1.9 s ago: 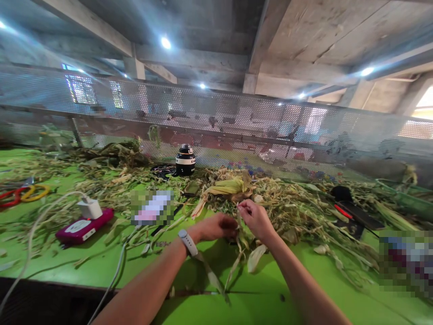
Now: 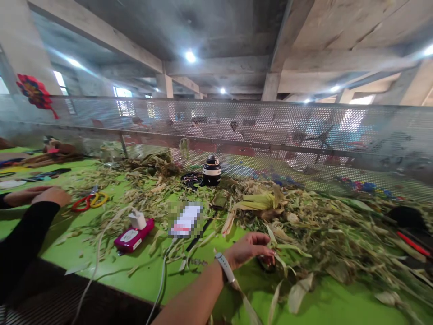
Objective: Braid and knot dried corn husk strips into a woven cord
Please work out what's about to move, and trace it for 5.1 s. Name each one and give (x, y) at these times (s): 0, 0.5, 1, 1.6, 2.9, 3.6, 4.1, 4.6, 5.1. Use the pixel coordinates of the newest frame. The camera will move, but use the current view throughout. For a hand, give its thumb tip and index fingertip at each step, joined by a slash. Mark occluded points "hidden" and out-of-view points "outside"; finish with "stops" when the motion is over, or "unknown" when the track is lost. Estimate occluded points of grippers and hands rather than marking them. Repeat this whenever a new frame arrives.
braided corn husk strips: (272, 247) (273, 249) (275, 249) (268, 235) (267, 233) (262, 227) (262, 233) (264, 234) (267, 234)
left hand: (276, 254)/(267, 247) (275, 253)/(267, 246) (277, 253)/(270, 247) (266, 227)/(270, 236) (271, 233)/(265, 239) (270, 230)/(272, 230) (262, 224)/(258, 221) (270, 233)/(267, 236) (273, 238)/(265, 241)

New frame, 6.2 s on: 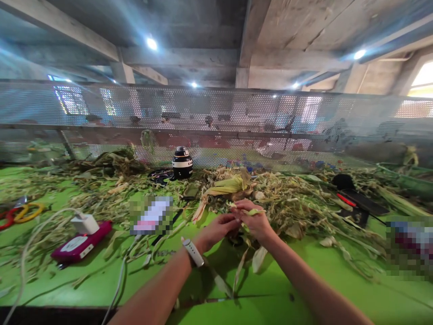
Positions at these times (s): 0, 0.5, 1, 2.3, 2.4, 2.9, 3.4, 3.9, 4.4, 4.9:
braided corn husk strips: (241, 218) (240, 217) (240, 217) (226, 205) (226, 204) (228, 205) (230, 207) (232, 206) (232, 205) (230, 208)
left hand: (247, 223)/(240, 231) (246, 225)/(245, 232) (239, 216)/(239, 221) unknown
right hand: (233, 210)/(231, 212) (232, 207)/(231, 212) (246, 198)/(242, 205) (228, 214)/(230, 215) (230, 211)/(230, 215) (234, 211)/(233, 213) (236, 208)/(237, 212) (237, 207)/(240, 210) (236, 206)/(239, 205) (234, 211)/(231, 212)

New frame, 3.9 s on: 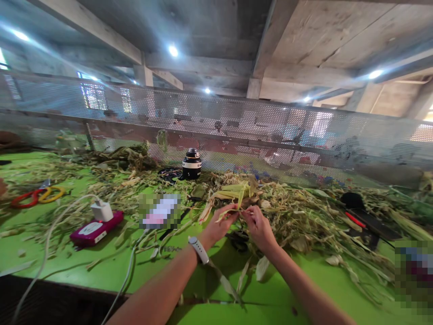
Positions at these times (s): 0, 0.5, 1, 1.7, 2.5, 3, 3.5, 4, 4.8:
braided corn husk strips: (239, 211) (239, 211) (236, 213) (243, 212) (243, 212) (240, 214) (238, 220) (243, 215) (242, 216)
left hand: (239, 215)/(240, 208) (241, 214)/(241, 207) (237, 216)/(236, 214) (240, 212)/(240, 214) (245, 215)/(242, 212) (242, 219)/(239, 212) (240, 218)/(239, 215) (244, 213)/(238, 215) (244, 218)/(239, 220)

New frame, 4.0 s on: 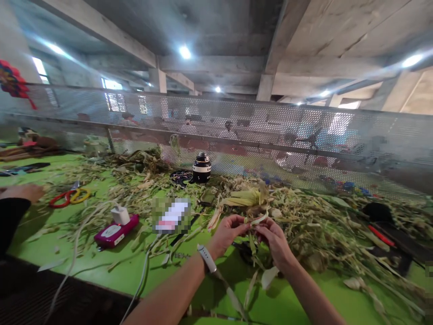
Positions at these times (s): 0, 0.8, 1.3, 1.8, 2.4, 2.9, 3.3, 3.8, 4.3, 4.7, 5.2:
left hand: (253, 226)/(246, 226) (252, 230)/(248, 231) (252, 231)/(248, 227) (252, 229)/(248, 228) (250, 231)/(246, 229) (253, 231)/(242, 227) (253, 234)/(242, 228) (251, 236)/(242, 228) (253, 231)/(240, 224) stops
right hand: (255, 225)/(255, 224) (256, 229)/(251, 226) (253, 223)/(257, 231) (255, 225)/(254, 224) (266, 222)/(266, 227) (250, 232)/(251, 225) (248, 237)/(249, 226) (251, 238)/(251, 226) (249, 232)/(250, 230) (250, 230)/(248, 227) (249, 230)/(244, 230)

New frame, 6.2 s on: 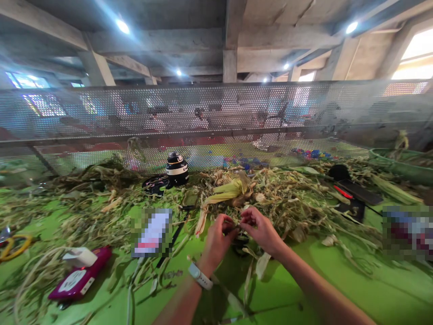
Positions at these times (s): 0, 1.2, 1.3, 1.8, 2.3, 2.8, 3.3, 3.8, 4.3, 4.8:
braided corn husk strips: (238, 226) (245, 238) (245, 239) (244, 238) (245, 237) (243, 229) (235, 222) stops
left hand: (238, 229)/(232, 224) (247, 243)/(249, 241) (245, 245)/(247, 247) (239, 250)/(236, 255) (253, 246)/(250, 258) (247, 232)/(242, 245) (236, 223)/(236, 225) (236, 222)/(235, 226) (234, 218)/(235, 219) (236, 219)/(237, 219)
right hand: (241, 224)/(241, 218) (242, 230)/(243, 229) (243, 230)/(245, 230) (240, 225)/(244, 227) (239, 222)/(243, 225) (243, 216)/(250, 227) (242, 218)/(245, 232) (242, 216)/(246, 225) (234, 228)/(238, 235) (234, 227)/(239, 238)

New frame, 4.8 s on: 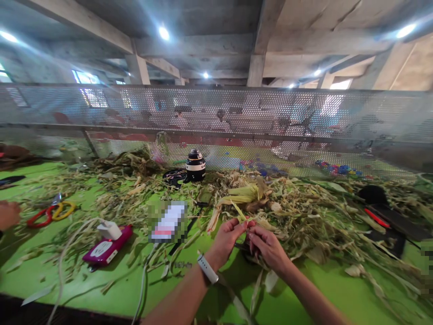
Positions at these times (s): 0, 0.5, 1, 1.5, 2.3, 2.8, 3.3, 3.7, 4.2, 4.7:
braided corn husk strips: (247, 225) (241, 221) (246, 226) (250, 231) (254, 239) (251, 240) (251, 240) (252, 245) (254, 241) (250, 230)
left hand: (250, 224)/(250, 225) (240, 216)/(240, 217) (253, 226)/(250, 228) (255, 236)/(256, 236) (263, 248)/(253, 254) (261, 247)/(250, 252) (259, 245)/(246, 249) (265, 261)/(253, 268) (260, 246)/(254, 256) (247, 224)/(248, 233)
right hand: (247, 232)/(250, 244) (252, 230)/(254, 247) (253, 227)/(256, 240) (260, 223)/(261, 239) (253, 230)/(252, 229) (248, 232)/(250, 237) (253, 232)/(250, 236) (248, 239)/(247, 243) (254, 230)/(261, 241) (263, 223)/(263, 229)

